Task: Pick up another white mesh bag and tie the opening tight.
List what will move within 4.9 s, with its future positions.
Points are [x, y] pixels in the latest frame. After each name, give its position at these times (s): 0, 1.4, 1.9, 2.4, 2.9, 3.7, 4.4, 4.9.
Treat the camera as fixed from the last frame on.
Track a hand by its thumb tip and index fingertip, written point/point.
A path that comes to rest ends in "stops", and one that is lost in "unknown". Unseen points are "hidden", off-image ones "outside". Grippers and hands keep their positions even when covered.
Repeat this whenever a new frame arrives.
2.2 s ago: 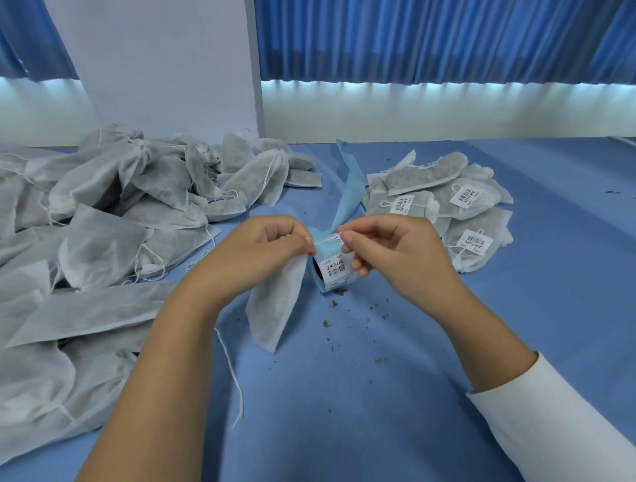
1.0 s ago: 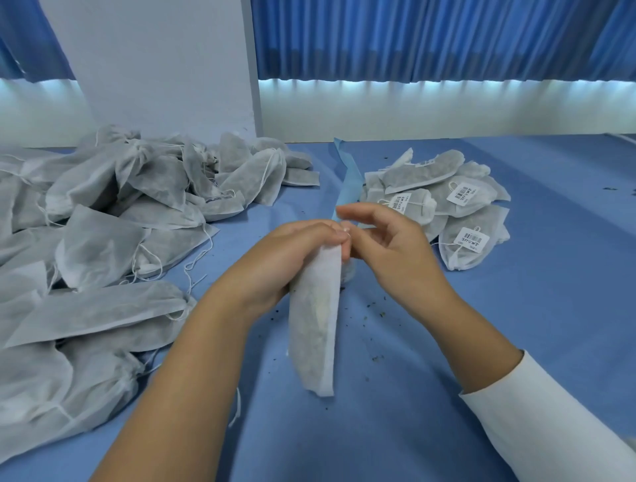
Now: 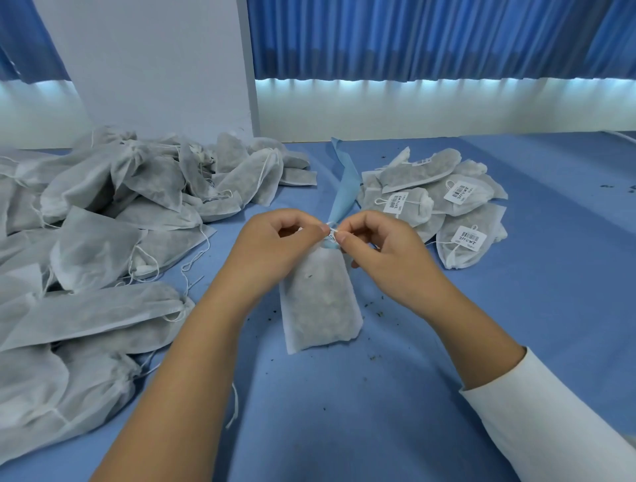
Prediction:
white mesh bag: [319, 298] [310, 304] [312, 298] [321, 307] [315, 316] [332, 327] [320, 261] [320, 255]
left hand: [326, 227]/[329, 237] [330, 229]/[341, 238] [326, 216]/[336, 233] [343, 238]/[345, 249] [327, 224]/[338, 234] [353, 227]/[354, 241] [298, 215]/[306, 205] [298, 199]/[303, 204]
right hand: [338, 235]/[334, 239] [338, 238]/[343, 233] [341, 233]/[335, 226] [347, 227]/[343, 219] [354, 222]/[350, 221] [373, 209]/[369, 213] [340, 232]/[338, 230] [328, 239]/[324, 237]

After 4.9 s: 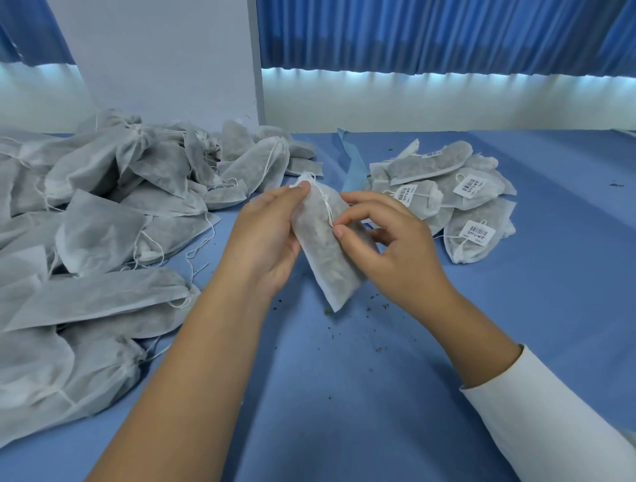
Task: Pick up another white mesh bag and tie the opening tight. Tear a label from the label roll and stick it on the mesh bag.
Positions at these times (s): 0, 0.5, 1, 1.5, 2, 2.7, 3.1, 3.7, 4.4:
white mesh bag: [329, 244] [322, 247] [274, 262] [291, 268] [294, 274] [291, 275] [303, 248] [334, 234] [335, 252]
white barcode label: hidden hidden [338, 254] [339, 246] [341, 246] [347, 241] [370, 157] [392, 154] [351, 222]
white barcode label: hidden hidden hidden [337, 266] [341, 266] [345, 257] stops
left hand: [307, 188]/[313, 193] [316, 205]/[312, 197] [279, 218]/[275, 212] [313, 231]/[317, 208] [318, 239]/[324, 223] [312, 238]/[317, 224] [307, 211]/[307, 188] [334, 211]/[333, 196] [343, 237]/[341, 221]
right hand: [338, 229]/[334, 226] [342, 226]/[337, 223] [336, 264]/[336, 238] [335, 250]/[337, 231] [348, 244]/[344, 233] [359, 234]/[361, 235] [350, 219]/[373, 176] [340, 221]/[381, 167] [366, 212]/[356, 221]

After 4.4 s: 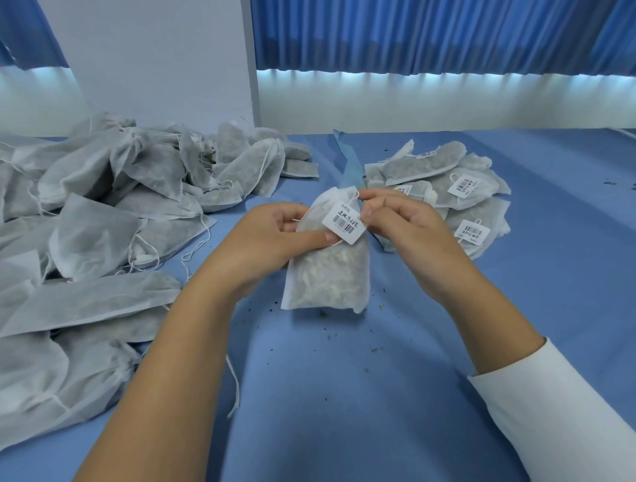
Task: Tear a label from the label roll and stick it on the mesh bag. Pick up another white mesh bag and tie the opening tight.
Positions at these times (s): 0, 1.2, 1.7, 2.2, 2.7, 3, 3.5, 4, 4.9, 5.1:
white mesh bag: [330, 253] [340, 249] [321, 230] [398, 146] [359, 178] stops
white mesh bag: [158, 204] [158, 204] [158, 204] [158, 204] [158, 204] [157, 203] [236, 248] [297, 258] [290, 267] [296, 267]
white barcode label: [345, 223] [343, 214] [313, 196] [341, 180] [367, 164] stops
left hand: [337, 238]/[335, 222] [333, 208]/[339, 216] [295, 189]/[308, 203] [241, 242]/[224, 241] [216, 257]/[217, 259] [231, 232]/[239, 225] [327, 216]/[349, 205] [306, 210]/[325, 185] [319, 228]/[332, 244] [326, 227]/[338, 242]
right hand: [360, 213]/[350, 222] [351, 215]/[339, 216] [347, 232]/[364, 214] [377, 201]/[384, 162] [351, 223]/[341, 205] [353, 222]/[342, 205] [323, 253]/[324, 231] [344, 225]/[327, 235] [383, 209]/[385, 181] [342, 233]/[328, 211]

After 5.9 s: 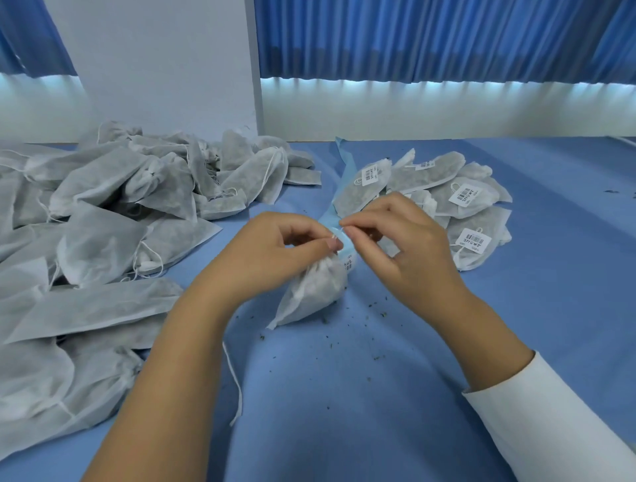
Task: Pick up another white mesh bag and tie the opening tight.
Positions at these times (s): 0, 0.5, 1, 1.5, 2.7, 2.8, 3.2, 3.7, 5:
white mesh bag: [314, 288] [319, 279] [319, 282] [322, 285] [319, 281] [319, 281] [329, 285] [336, 289] [348, 317]
left hand: [335, 242]/[341, 248] [341, 222]/[353, 237] [338, 224]/[348, 236] [343, 229]/[338, 245] [338, 226]/[344, 233] [336, 225]/[343, 231] [333, 229]/[344, 235] [347, 242]/[356, 252] [361, 221]/[368, 235]
right hand: [353, 227]/[346, 222] [355, 221]/[365, 209] [346, 234]/[355, 226] [353, 232]/[369, 217] [344, 237]/[339, 229] [345, 233]/[339, 227] [349, 227]/[346, 224] [353, 223]/[348, 224] [395, 199]/[390, 200]

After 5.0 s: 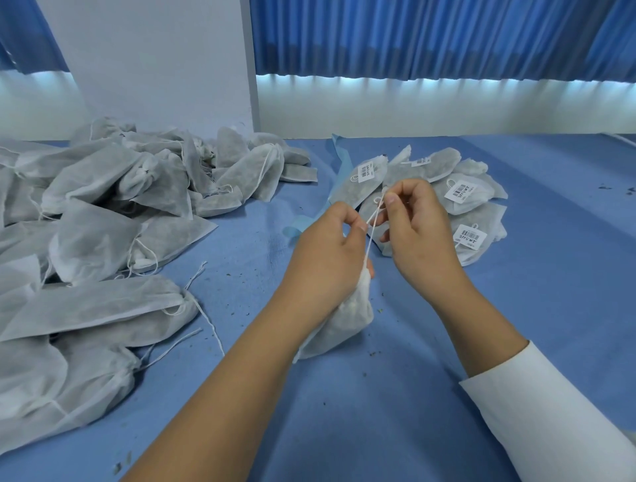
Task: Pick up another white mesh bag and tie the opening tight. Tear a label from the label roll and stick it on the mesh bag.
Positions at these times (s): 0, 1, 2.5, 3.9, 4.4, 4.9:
white mesh bag: [344, 313] [293, 264] [272, 215] [308, 223] [308, 219] [304, 223]
blue label roll: hidden hidden [324, 253] [324, 274] stops
white barcode label: hidden hidden [340, 262] [325, 268] [330, 257] [328, 261]
left hand: [357, 217]/[364, 231] [258, 205]/[258, 194] [257, 188]/[258, 198] [284, 192]/[300, 203] [280, 191]/[297, 206] [278, 196]/[293, 211]
right hand: [390, 195]/[386, 196] [314, 248]/[309, 250] [339, 250]/[349, 208] [324, 255]/[319, 230] [335, 255]/[338, 247] [339, 250]/[335, 250]

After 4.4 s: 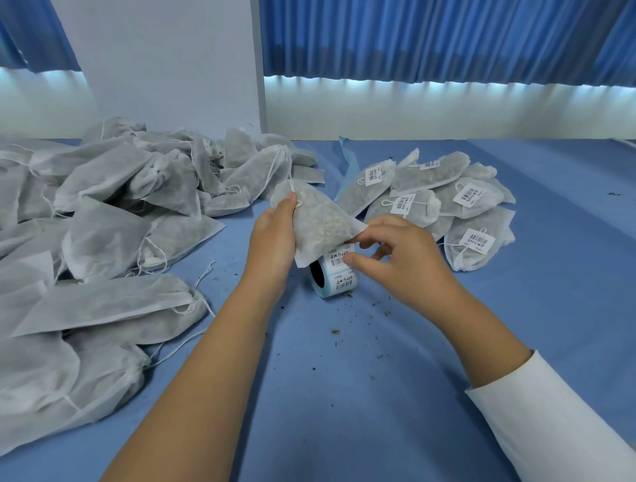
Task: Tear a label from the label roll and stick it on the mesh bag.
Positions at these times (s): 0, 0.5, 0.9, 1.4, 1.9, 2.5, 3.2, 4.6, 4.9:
white mesh bag: [317, 221] [312, 225] [310, 227] [311, 208] [353, 247] [348, 252] [353, 252] [455, 149] [443, 149]
white barcode label: [339, 258] [336, 263] [356, 237] [374, 185] [369, 190] [357, 226] [355, 221] hidden hidden
left hand: [290, 192]/[306, 208] [287, 197]/[302, 212] [289, 201]/[301, 215] [297, 172]/[296, 197] [365, 239]/[352, 224] [357, 244]/[350, 227] [344, 206]/[351, 227] [261, 211]/[272, 215] [214, 253]/[203, 243]
right hand: [343, 257]/[348, 249] [348, 252]/[344, 252] [371, 236]/[372, 236] [385, 198]/[392, 164] [380, 203]/[381, 173] [364, 225]/[367, 196] [359, 219]/[374, 199] [381, 215]/[373, 204] [364, 228]/[356, 220]

